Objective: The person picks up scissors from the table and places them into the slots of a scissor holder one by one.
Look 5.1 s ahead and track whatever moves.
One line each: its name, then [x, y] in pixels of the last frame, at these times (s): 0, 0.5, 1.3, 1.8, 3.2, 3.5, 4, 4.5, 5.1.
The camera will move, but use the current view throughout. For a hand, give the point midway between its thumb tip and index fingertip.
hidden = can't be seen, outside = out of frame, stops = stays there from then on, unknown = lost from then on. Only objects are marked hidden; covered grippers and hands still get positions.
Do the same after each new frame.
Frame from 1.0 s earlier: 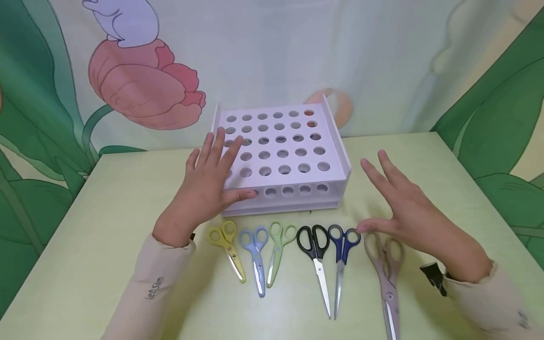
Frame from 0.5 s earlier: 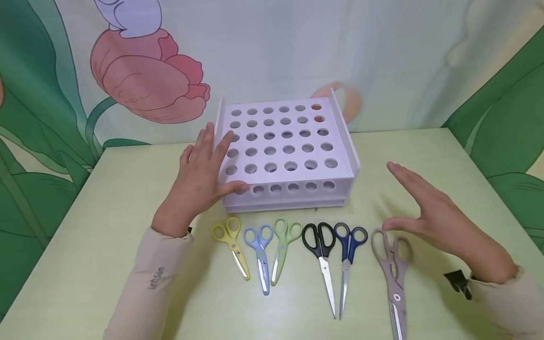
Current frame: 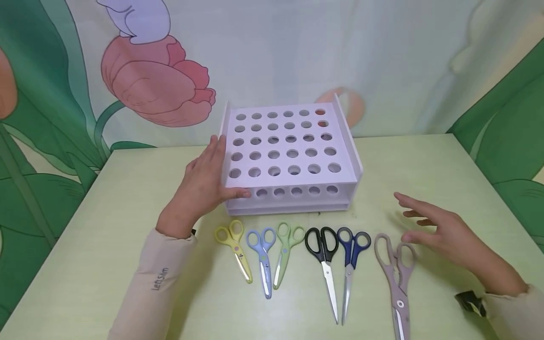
large pink scissors: [398, 289] [398, 289] [398, 289] [398, 289] [394, 269] [398, 265] [405, 258] [405, 214] [395, 148]
right hand: [388, 210] [403, 224] [397, 246] [396, 248] [411, 233] [414, 226] [428, 214] [442, 176] [447, 120]

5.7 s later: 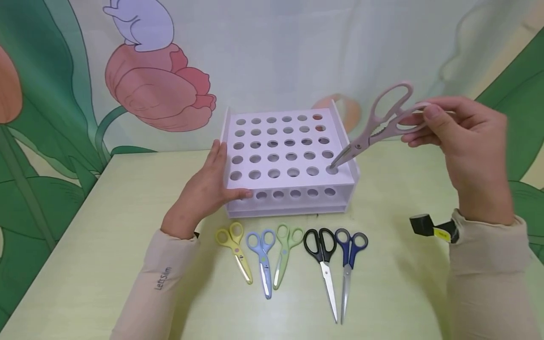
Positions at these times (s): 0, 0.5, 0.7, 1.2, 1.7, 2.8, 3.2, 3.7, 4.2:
large pink scissors: [371, 136] [354, 144] [345, 151] [333, 159] stops
right hand: [408, 116] [386, 122] [373, 126] [347, 136] [348, 130] [347, 128] [358, 128] [363, 188] [358, 216]

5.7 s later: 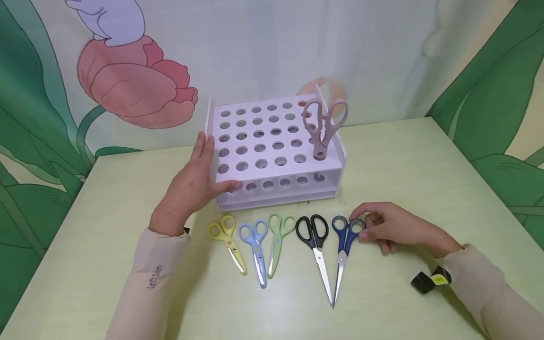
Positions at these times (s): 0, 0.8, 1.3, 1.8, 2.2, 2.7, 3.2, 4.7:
navy blue scissors: [343, 249] [350, 227] [351, 212] [344, 191] [334, 175] [318, 148] [294, 135] [281, 152]
right hand: [348, 225] [356, 195] [358, 181] [353, 164] [348, 150] [336, 123] [311, 119] [287, 145]

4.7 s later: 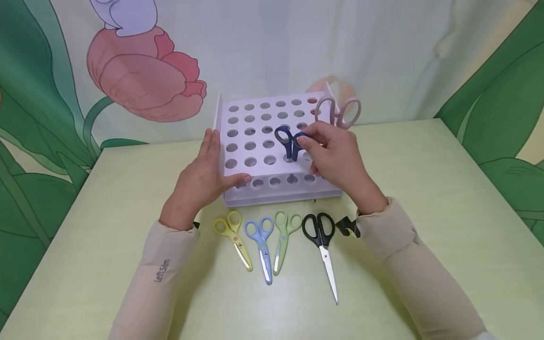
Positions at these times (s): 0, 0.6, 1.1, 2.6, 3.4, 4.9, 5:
right hand: [297, 142] [294, 143] [291, 143] [317, 179] [324, 208] [326, 226] [326, 226]

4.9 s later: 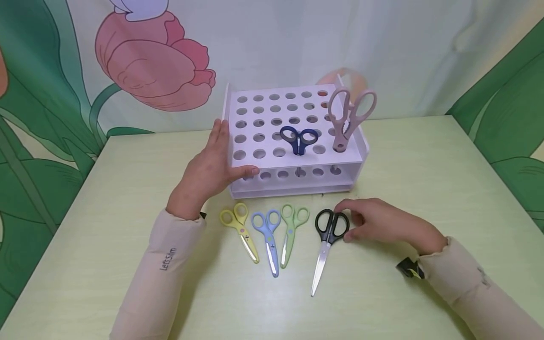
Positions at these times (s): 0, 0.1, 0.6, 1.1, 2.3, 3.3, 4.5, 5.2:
black scissors: [326, 243] [327, 243] [323, 244] [330, 239] [309, 146] [265, 133] [257, 150] [257, 150]
right hand: [334, 222] [334, 222] [335, 216] [337, 203] [334, 121] [278, 115] [263, 139] [263, 140]

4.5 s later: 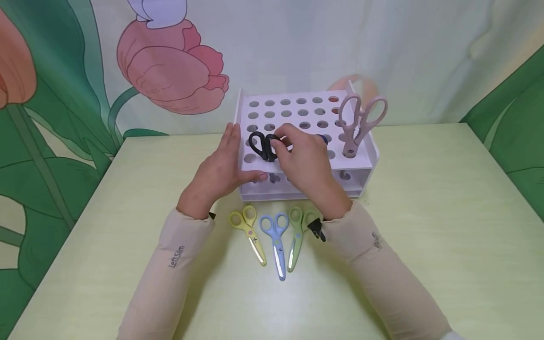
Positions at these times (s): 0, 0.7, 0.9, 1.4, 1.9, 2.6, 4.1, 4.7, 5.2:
small light green scissors: [298, 234] [298, 234] [298, 234] [298, 234] [298, 234] [298, 234] [358, 193] [422, 126] [392, 97]
right hand: [274, 143] [274, 144] [279, 144] [291, 168] [317, 200] [307, 215] [363, 171] [435, 109] [400, 92]

